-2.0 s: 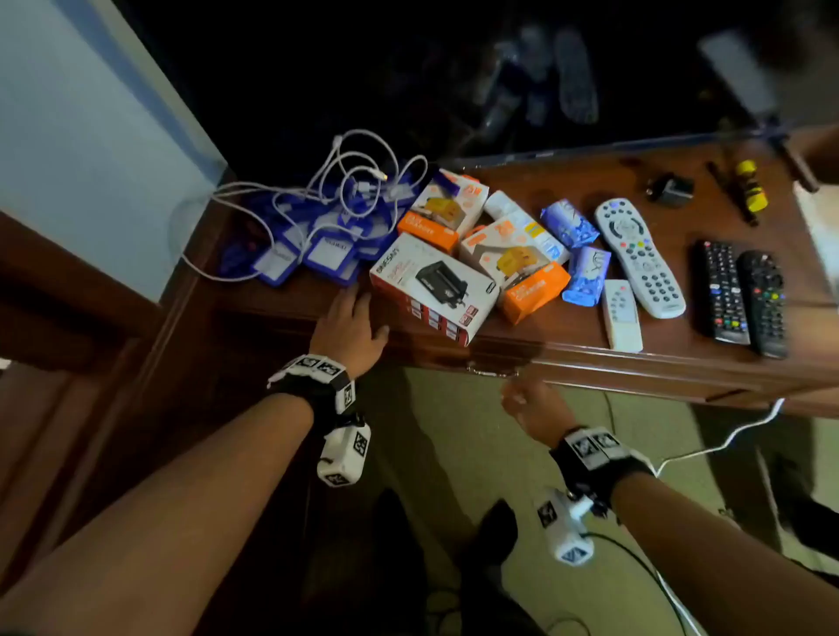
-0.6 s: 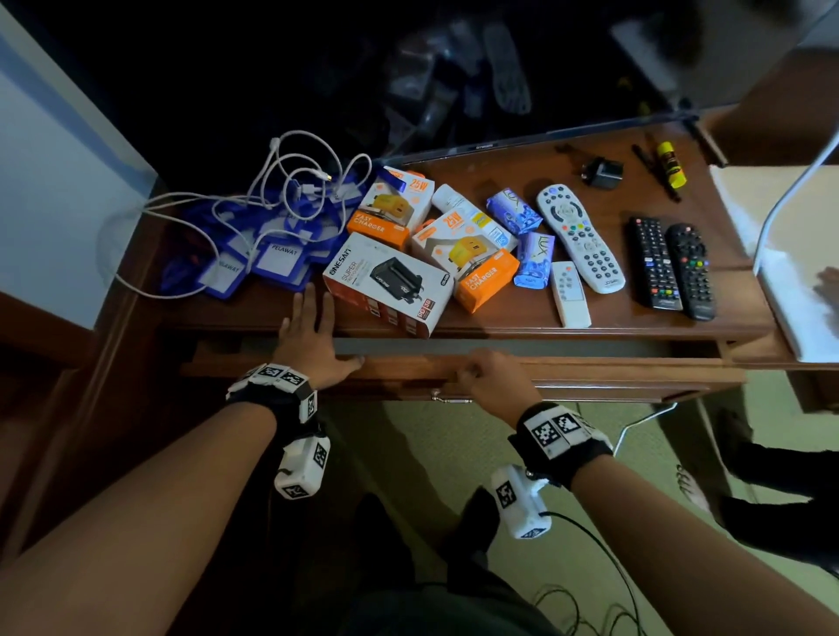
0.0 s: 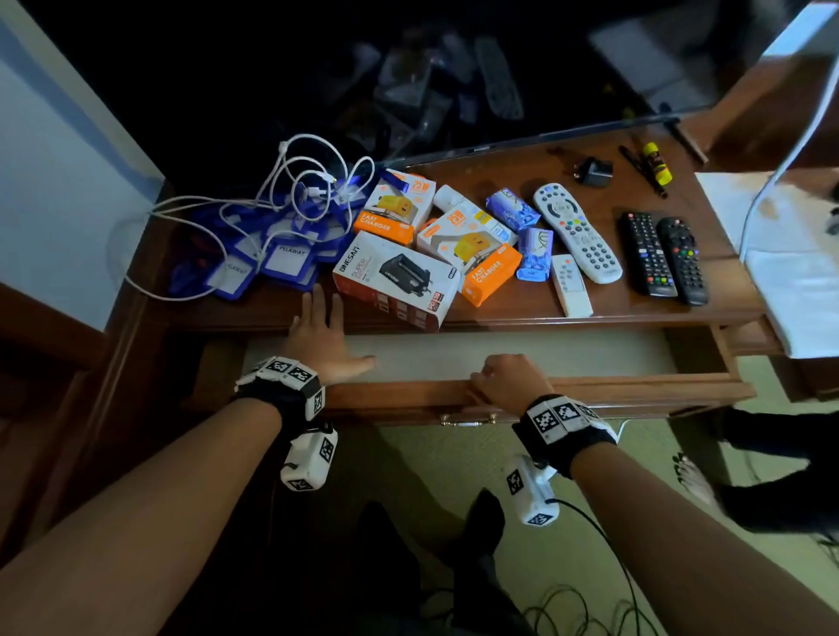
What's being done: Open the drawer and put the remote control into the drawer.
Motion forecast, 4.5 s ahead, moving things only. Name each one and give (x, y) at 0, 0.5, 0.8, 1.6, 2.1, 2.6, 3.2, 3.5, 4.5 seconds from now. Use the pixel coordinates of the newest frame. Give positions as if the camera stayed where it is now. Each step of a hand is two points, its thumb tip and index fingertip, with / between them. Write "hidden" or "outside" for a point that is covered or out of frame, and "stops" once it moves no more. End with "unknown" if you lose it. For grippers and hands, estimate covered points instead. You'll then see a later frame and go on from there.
wooden drawer: (465, 370) (460, 427) stops
rectangular black remote: (648, 253) (648, 253) (648, 253) (648, 253) (657, 248) (678, 282) (668, 353) (643, 378) (634, 399)
rounded black remote: (683, 260) (683, 260) (683, 260) (683, 260) (687, 258) (725, 292) (686, 371) (663, 392) (653, 414)
left hand: (377, 358)/(335, 294) (376, 366)/(335, 293) (369, 346)/(332, 294) (661, 286)/(661, 268) (682, 293)/(676, 279) (684, 329)/(663, 284) (672, 401)/(643, 369) (639, 419)/(611, 399) (619, 406)/(596, 385)
right hand: (474, 373)/(487, 382) (478, 473)/(505, 500) (490, 455)/(499, 475) (704, 293)/(700, 287) (692, 294)/(685, 274) (722, 324)/(748, 315) (669, 373)/(697, 381) (649, 388)/(678, 378) (638, 424)/(634, 368)

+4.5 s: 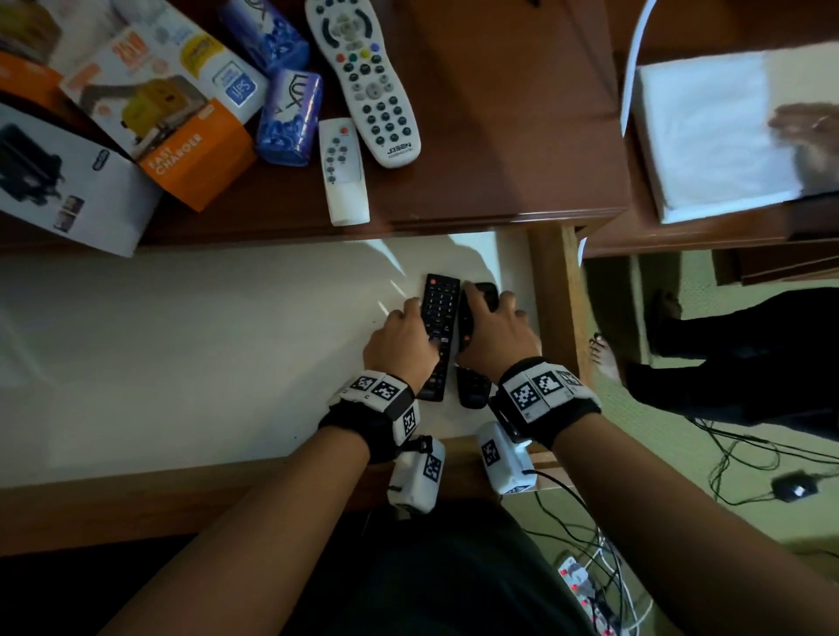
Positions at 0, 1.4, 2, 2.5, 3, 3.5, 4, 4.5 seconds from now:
rectangular black remote: (437, 334) (484, 366) stops
rounded black remote: (477, 344) hidden (525, 349) stops
large white remote: (364, 79) (364, 79) (367, 80) (395, 111) (471, 245) (481, 323) (435, 346) (428, 357)
small white remote: (343, 170) (343, 170) (340, 168) (342, 160) (379, 246) (392, 328) (375, 331) (374, 346)
left hand: (437, 336)/(420, 308) (442, 319)/(424, 287) (367, 243)/(357, 178) (370, 200)/(349, 172) (389, 280)/(348, 222) (393, 353)/(371, 306) (380, 369)/(356, 306) (377, 377)/(352, 318)
right hand: (457, 357)/(468, 285) (478, 276)/(487, 269) (384, 198)/(372, 134) (405, 170)/(424, 142) (455, 284)/(492, 255) (449, 318)/(477, 323) (396, 352)/(441, 319) (384, 369)/(433, 328)

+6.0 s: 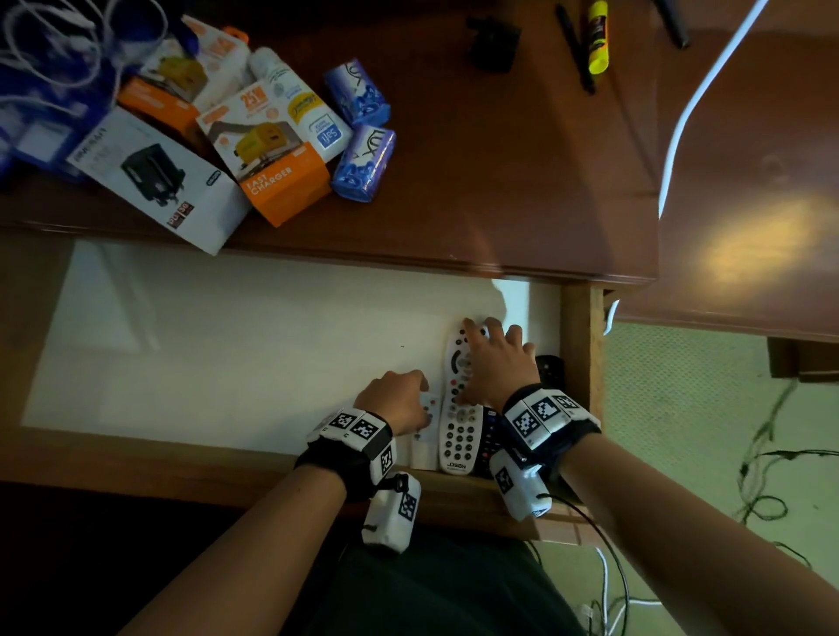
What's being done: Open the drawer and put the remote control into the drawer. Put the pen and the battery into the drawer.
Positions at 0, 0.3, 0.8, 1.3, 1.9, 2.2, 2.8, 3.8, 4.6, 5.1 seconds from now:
black pen: (575, 49) (575, 49) (575, 49) (568, 11) (537, 63) (555, 109) (545, 147) (563, 195) (517, 334) (523, 302)
yellow glue stick: (598, 35) (598, 35) (598, 35) (600, 26) (609, 88) (604, 89) (586, 141) (583, 203) (533, 346) (538, 324)
black plug adapter: (494, 43) (494, 43) (494, 43) (494, 43) (494, 43) (494, 43) (500, 67) (468, 263) (454, 336) (498, 299)
left hand: (429, 414)/(424, 382) (449, 357)/(443, 339) (533, 91)/(527, 87) (578, 54)/(589, 36) (569, 94)/(564, 94) (539, 81)/(566, 69) (505, 84)/(496, 54) (469, 291)/(457, 267) (458, 350)/(454, 320) (494, 312)/(487, 293)
right hand: (458, 397)/(468, 321) (464, 361)/(479, 332) (561, 111)/(580, 120) (597, 69)/(581, 46) (595, 107)/(587, 101) (557, 122)/(575, 113) (573, 176)/(575, 162) (587, 243)/(579, 226) (531, 382)/(526, 374) (533, 331)/(531, 317)

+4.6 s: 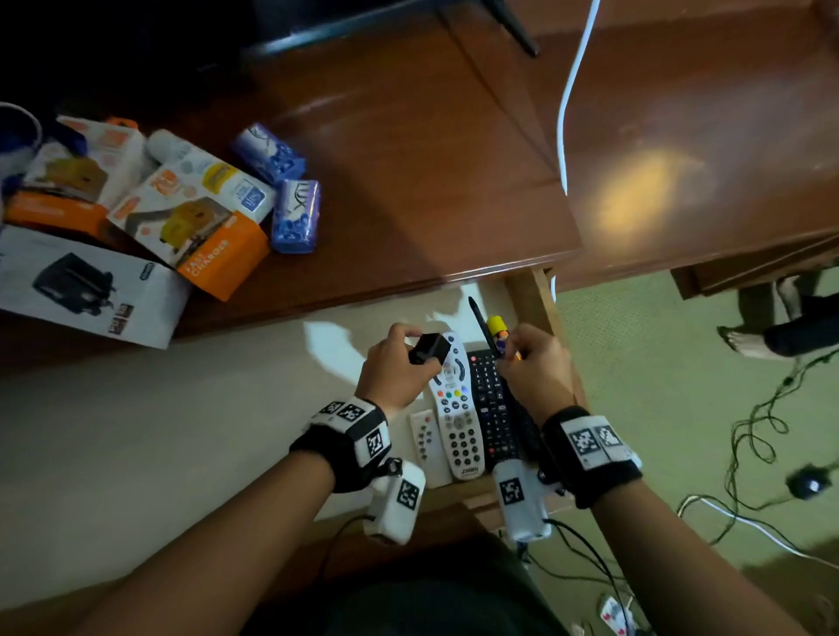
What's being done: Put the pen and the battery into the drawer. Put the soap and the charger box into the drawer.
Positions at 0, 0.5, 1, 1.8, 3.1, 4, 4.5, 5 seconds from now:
black pen: (484, 328) (476, 298) (485, 312) (499, 308) stops
yellow glue stick: (501, 334) (498, 313) (496, 295) (508, 309) stops
black plug adapter: (430, 349) (453, 303) (466, 302) (488, 304) stops
blue Lux soap bar: (296, 216) (296, 216) (296, 216) (296, 216) (298, 213) (341, 270) (380, 390) (403, 387)
blue Lux soap bar: (270, 155) (270, 155) (270, 155) (270, 155) (255, 151) (373, 188) (397, 304) (427, 342)
left hand: (438, 360)/(424, 334) (455, 315)/(443, 300) (475, 319)/(462, 287) (502, 311)/(477, 280) (304, 263)/(289, 210) (340, 301)/(316, 269) (346, 387)/(353, 358) (406, 415)/(384, 383)
right hand: (512, 367)/(506, 362) (495, 322)/(489, 309) (514, 333)/(502, 321) (553, 329)/(547, 329) (288, 167)/(273, 157) (391, 216)/(381, 208) (392, 338)/(409, 298) (416, 373)/(422, 319)

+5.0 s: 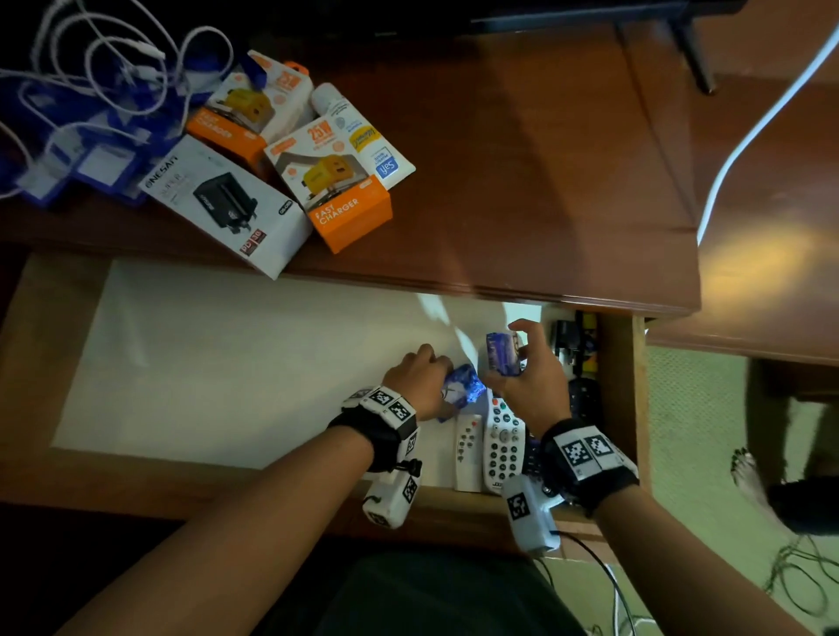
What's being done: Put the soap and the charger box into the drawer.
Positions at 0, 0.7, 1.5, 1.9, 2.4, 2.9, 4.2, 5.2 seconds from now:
blue Lux soap bar: (460, 387) (414, 413) (435, 462) stops
blue Lux soap bar: (503, 353) (459, 365) (441, 403) (441, 404) (421, 412) stops
orange and white charger box: (329, 181) (329, 181) (329, 181) (329, 181) (329, 181) (339, 181) (329, 229) (330, 395)
white sunscreen tube: (363, 134) (363, 134) (363, 134) (363, 134) (363, 134) (363, 134) (386, 144) (401, 406)
left hand: (457, 414)/(444, 377) (424, 427)/(406, 383) (436, 455)/(424, 424) (442, 453)/(424, 416) (381, 338)/(381, 327) (333, 222)/(309, 144) (312, 292)/(304, 196) (296, 454)/(327, 364)
right hand: (482, 378)/(505, 329) (443, 377)/(458, 340) (421, 401)/(447, 369) (437, 395)/(446, 377) (404, 325)/(406, 324) (376, 177)/(385, 165) (388, 200)/(375, 175) (383, 385)/(399, 387)

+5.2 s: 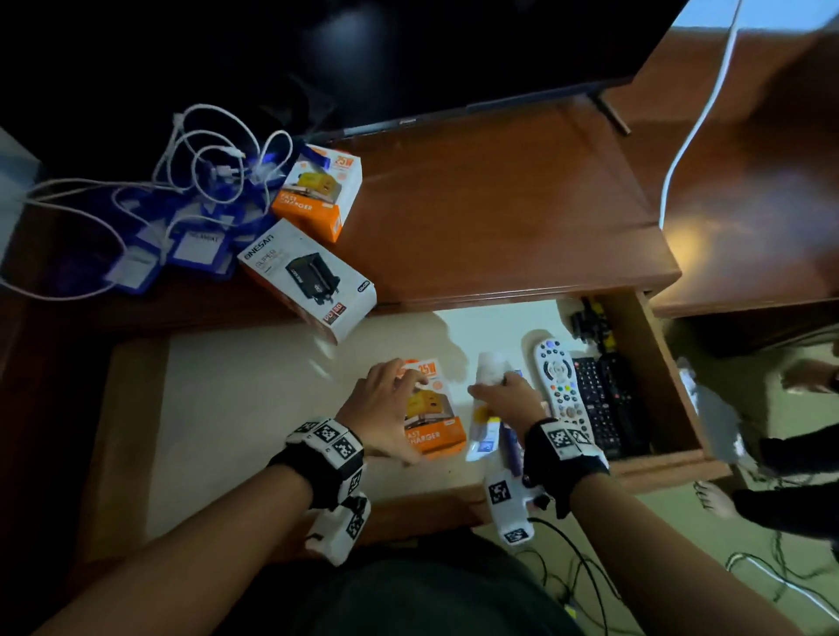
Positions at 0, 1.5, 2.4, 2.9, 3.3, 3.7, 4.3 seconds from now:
orange and white charger box: (427, 409) (445, 441) stops
orange and white charger box: (319, 190) (319, 190) (319, 190) (319, 190) (319, 190) (317, 190) (388, 211)
white sunscreen tube: (489, 404) (481, 434) (483, 430) (492, 433) stops
white Onesan charger box: (308, 278) (308, 278) (308, 278) (308, 278) (321, 275) (322, 283) (289, 275)
left hand: (423, 462)/(423, 380) (452, 455)/(439, 387) (433, 465)/(416, 384) (316, 372)/(320, 362) (316, 299)/(299, 257) (306, 288)/(291, 247) (279, 258)/(269, 229)
right hand: (472, 388)/(482, 389) (489, 398)/(476, 375) (493, 396)/(484, 375) (399, 343)/(402, 348) (333, 227)/(343, 242) (310, 203)/(302, 190) (379, 191)/(394, 177)

